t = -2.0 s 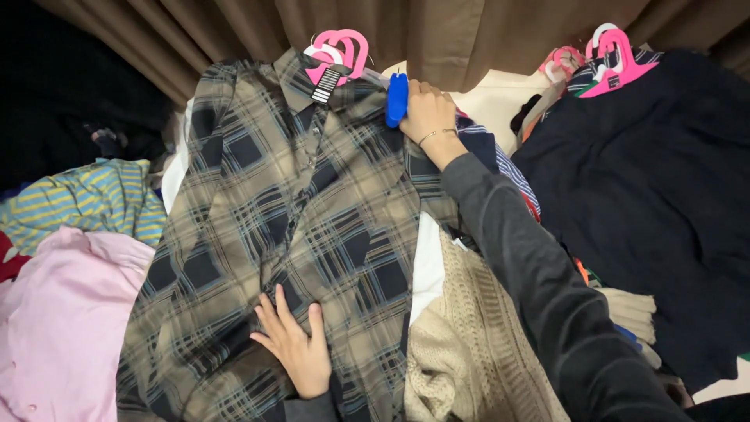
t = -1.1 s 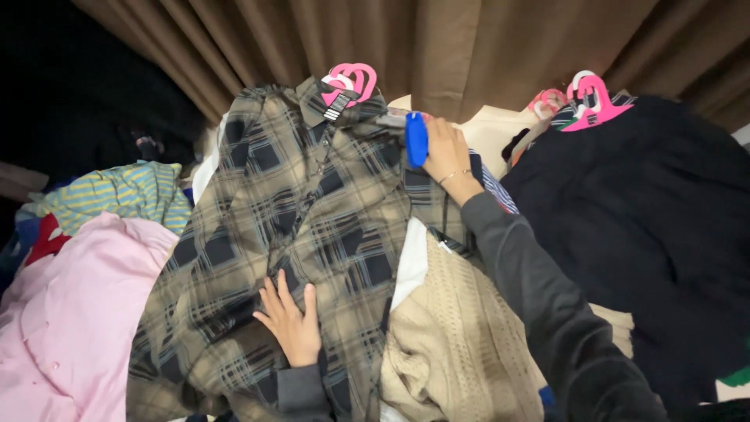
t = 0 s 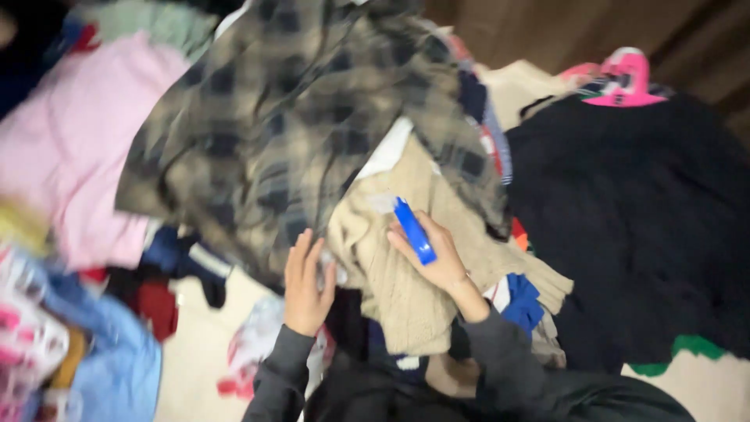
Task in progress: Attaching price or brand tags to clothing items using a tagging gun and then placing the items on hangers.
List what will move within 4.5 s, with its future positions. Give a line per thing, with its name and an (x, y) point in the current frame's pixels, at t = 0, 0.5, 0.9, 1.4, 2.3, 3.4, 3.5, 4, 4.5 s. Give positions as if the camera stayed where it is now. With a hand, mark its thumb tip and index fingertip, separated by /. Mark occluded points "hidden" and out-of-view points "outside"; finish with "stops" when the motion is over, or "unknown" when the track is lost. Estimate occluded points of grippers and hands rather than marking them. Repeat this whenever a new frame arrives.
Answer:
blue tagging gun: (414, 231) (285, 338) (268, 361) (266, 349) (271, 334) (475, 360) (498, 366) (568, 388) (559, 384)
black and white tag: hidden hidden hidden hidden (256, 365) (418, 319) (439, 320) (521, 346) (539, 342)
left hand: (333, 265)/(323, 240) (242, 375)/(227, 363) (251, 386)/(245, 376) (267, 362)/(255, 361) (250, 369)/(248, 365) (406, 303)/(434, 297) (428, 306)/(453, 300) (517, 344)/(537, 334) (544, 350)/(555, 334)
right hand: (391, 240)/(398, 226) (271, 360)/(267, 351) (269, 377)/(269, 360) (260, 369)/(258, 353) (256, 356)/(258, 344) (470, 360)/(436, 362) (498, 364)/(461, 340) (554, 376)/(531, 376) (550, 358)/(535, 348)

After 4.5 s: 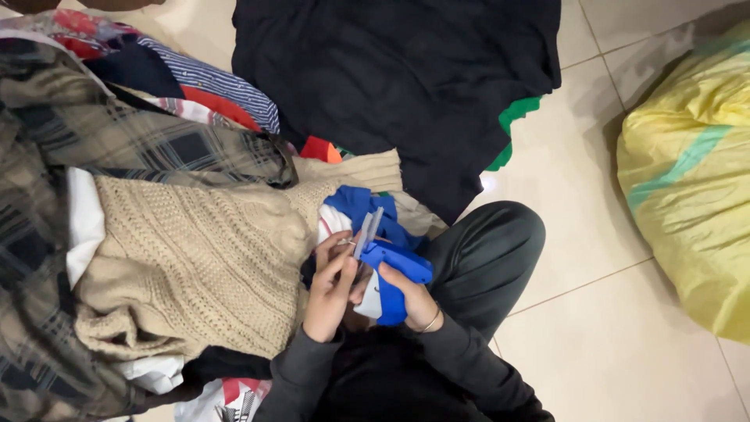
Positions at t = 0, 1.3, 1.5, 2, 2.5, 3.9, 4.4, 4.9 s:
blue tagging gun: (391, 272) (406, 32) (396, 36) (391, 63) (386, 69) (470, 141) (525, 193) (506, 225)
black top: (398, 76) (398, 76) (398, 76) (407, 15) (403, 12) (415, 109) (428, 208) (408, 248)
pink plastic hanger: hidden outside outside outside outside (358, 105) (394, 211) (362, 257)
left hand: (356, 261)/(359, 236) (282, 49)/(283, 46) (267, 16)/(260, 9) (276, 15)/outside (290, 19)/outside (319, 198)/(301, 179) (328, 346)/(318, 320) (292, 364)/(282, 339)
right hand: (363, 266)/(363, 254) (392, 17)/(396, 30) (381, 21)/(386, 33) (377, 50)/(379, 62) (372, 56)/(374, 70) (457, 129)/(455, 133) (502, 184)/(532, 159) (484, 222)/(492, 208)

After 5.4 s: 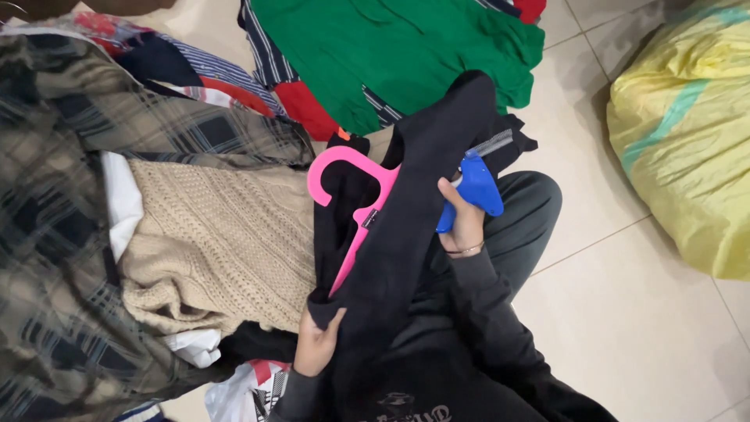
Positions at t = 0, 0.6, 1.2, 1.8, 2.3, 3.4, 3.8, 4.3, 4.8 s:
blue tagging gun: (477, 188) (479, 182) (500, 183) (420, 191) (407, 204) (401, 194) (394, 198) stops
black top: (404, 223) (420, 193) (431, 191) (400, 147) (415, 154) (411, 150) stops
pink plastic hanger: (371, 213) (375, 210) (340, 208) (303, 223) (302, 223) (306, 244) (310, 237) (311, 234) (308, 231)
black and white tag: hidden hidden hidden hidden hidden (368, 180) (359, 185) (350, 188) (357, 186)
left hand: (342, 313)/(334, 298) (367, 261)/(372, 255) (333, 248)/(345, 250) (306, 271)/(304, 256) (304, 260)/(313, 255) (329, 280)/(311, 264) (346, 260)/(334, 247) (343, 242)/(343, 223) (353, 239)/(349, 227)
right hand: (443, 187)/(456, 173) (447, 179)/(462, 166) (467, 175)/(487, 167) (384, 205)/(406, 159) (372, 219)/(387, 188) (377, 212)/(385, 194) (365, 224)/(375, 203) (356, 226)/(366, 193) (367, 227)/(373, 208)

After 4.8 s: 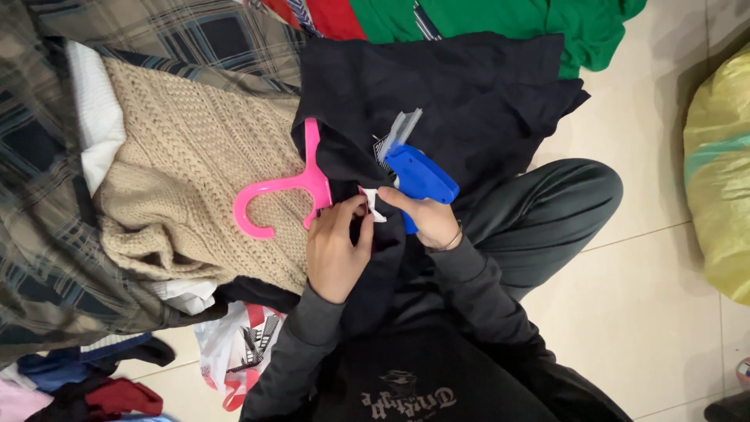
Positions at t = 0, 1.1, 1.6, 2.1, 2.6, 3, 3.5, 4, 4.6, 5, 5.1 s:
blue tagging gun: (418, 177) (413, 181) (408, 188) (413, 189) (473, 182) (435, 193) (410, 201) (418, 200) (412, 197) (389, 202) (388, 204)
black top: (445, 123) (438, 124) (438, 124) (438, 125) (419, 126) (429, 124) (422, 138) (419, 134) (423, 133) (423, 140) (424, 139)
pink plastic hanger: (320, 199) (320, 201) (319, 201) (319, 200) (320, 200) (317, 200) (322, 214) (314, 216) (318, 212) (323, 214) (325, 213)
black and white tag: (380, 150) (374, 156) (368, 166) (378, 170) (435, 158) (397, 173) (370, 184) (381, 178) (379, 182) hidden hidden
left hand: (368, 214)/(367, 201) (369, 213)/(364, 211) (366, 213)/(361, 215) (362, 213)/(359, 217) (361, 211)/(359, 212) (361, 213)/(354, 199) (340, 239)/(328, 229) (332, 240)/(319, 241) (350, 273)/(312, 261) (353, 243)/(323, 249) (346, 243)/(322, 249)
right hand: (382, 200)/(393, 179) (377, 198)/(390, 170) (366, 211)/(378, 168) (373, 203)/(389, 162) (437, 188)/(441, 189) (402, 208)/(414, 159) (376, 217)/(386, 168) (383, 209)/(395, 163) (378, 209)/(393, 162) (363, 215)/(376, 165) (362, 218)/(371, 169)

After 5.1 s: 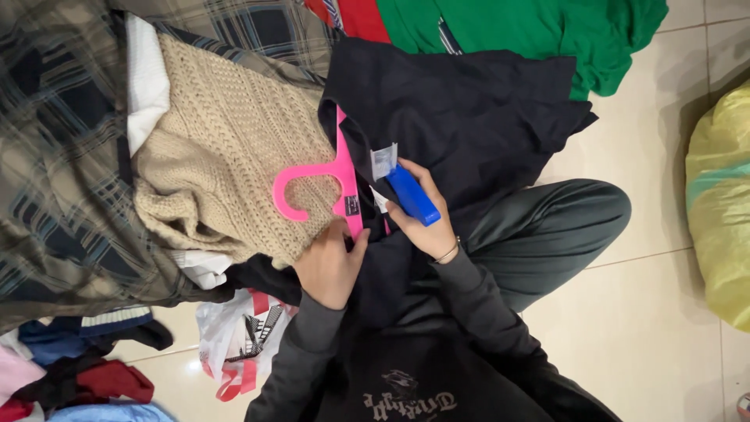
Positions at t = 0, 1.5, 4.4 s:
blue tagging gun: (411, 195) (379, 87) outside
black top: (451, 135) (422, 189) (102, 159)
pink plastic hanger: (349, 200) (349, 204) outside
left hand: (366, 231)/(343, 234) (341, 252)/(328, 229) unknown
right hand: (385, 206)/(398, 159) (375, 106)/(360, 42) outside

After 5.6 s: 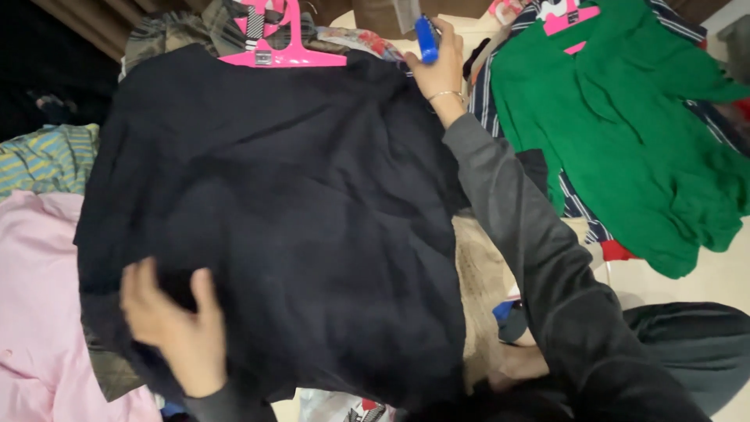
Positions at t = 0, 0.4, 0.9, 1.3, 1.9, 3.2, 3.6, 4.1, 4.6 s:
blue tagging gun: (427, 39) (512, 132) (581, 289) (615, 332) outside (694, 216) (687, 214) (676, 210) (694, 215)
green top: (615, 129) (615, 129) (615, 129) (615, 129) (615, 129) (615, 129) (617, 118) (614, 123) (660, 132)
pink plastic hanger: (571, 19) (571, 19) (571, 19) (571, 19) (571, 19) (571, 19) (584, 5) (588, 4) (627, 52)
left hand: (208, 275)/(151, 263) (379, 289)/(354, 251) (557, 304)/(553, 277) (623, 326)/(629, 320) (621, 301)/(618, 281) (533, 49)/(523, 22) (538, 44)/(533, 19) (540, 44)/(547, 18) (613, 112)/(594, 107)
right hand: (411, 58)/(435, 20) (489, 134)/(501, 113) (550, 289)/(548, 278) (586, 330)/(583, 311) (725, 295)/(718, 296) (668, 197)/(676, 190) (653, 204)/(662, 189) (645, 205)/(654, 187) (676, 203)/(687, 192)

